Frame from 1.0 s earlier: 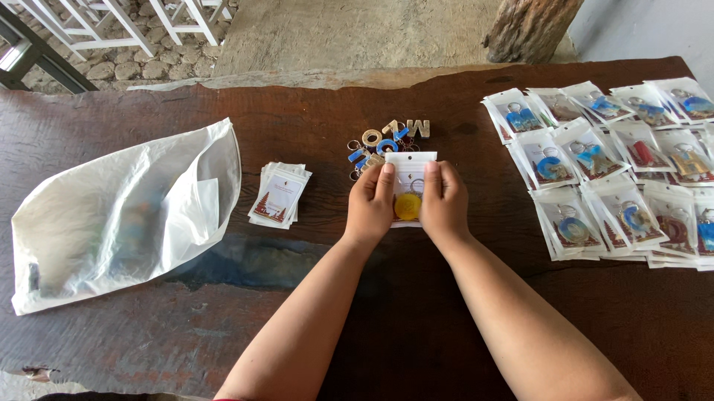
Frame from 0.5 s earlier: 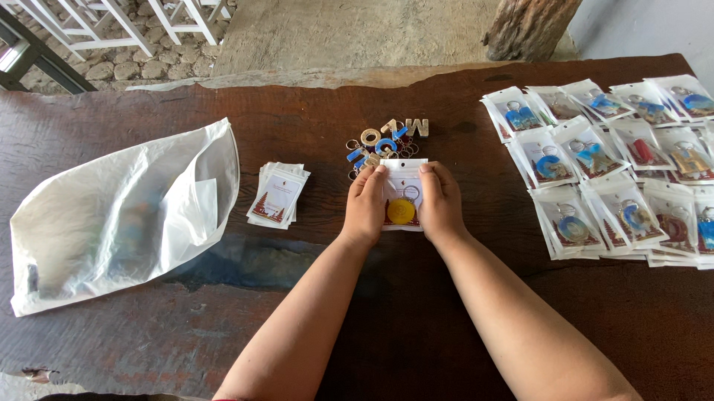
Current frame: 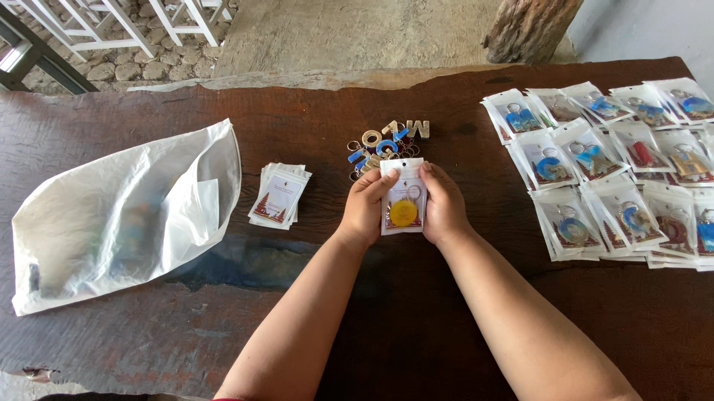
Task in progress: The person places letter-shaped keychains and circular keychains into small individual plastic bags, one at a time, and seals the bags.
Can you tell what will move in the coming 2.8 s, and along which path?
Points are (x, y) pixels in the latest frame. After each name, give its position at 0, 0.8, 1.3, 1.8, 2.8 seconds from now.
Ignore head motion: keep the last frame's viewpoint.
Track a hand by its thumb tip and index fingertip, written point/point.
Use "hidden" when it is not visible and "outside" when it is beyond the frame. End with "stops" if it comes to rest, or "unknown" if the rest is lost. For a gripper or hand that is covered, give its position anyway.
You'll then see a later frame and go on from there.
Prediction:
small plastic bag with yellow round keychain: (402, 197) (399, 200) (408, 194) (398, 175) (580, 221)
left hand: (396, 173)/(399, 178) (390, 174)/(392, 180) (392, 166)/(402, 186) (371, 163)/(383, 178) (391, 179)/(413, 174)
right hand: (425, 165)/(421, 179) (419, 168)/(412, 187) (428, 165)/(420, 175) (389, 200)/(408, 177) (550, 226)/(586, 215)

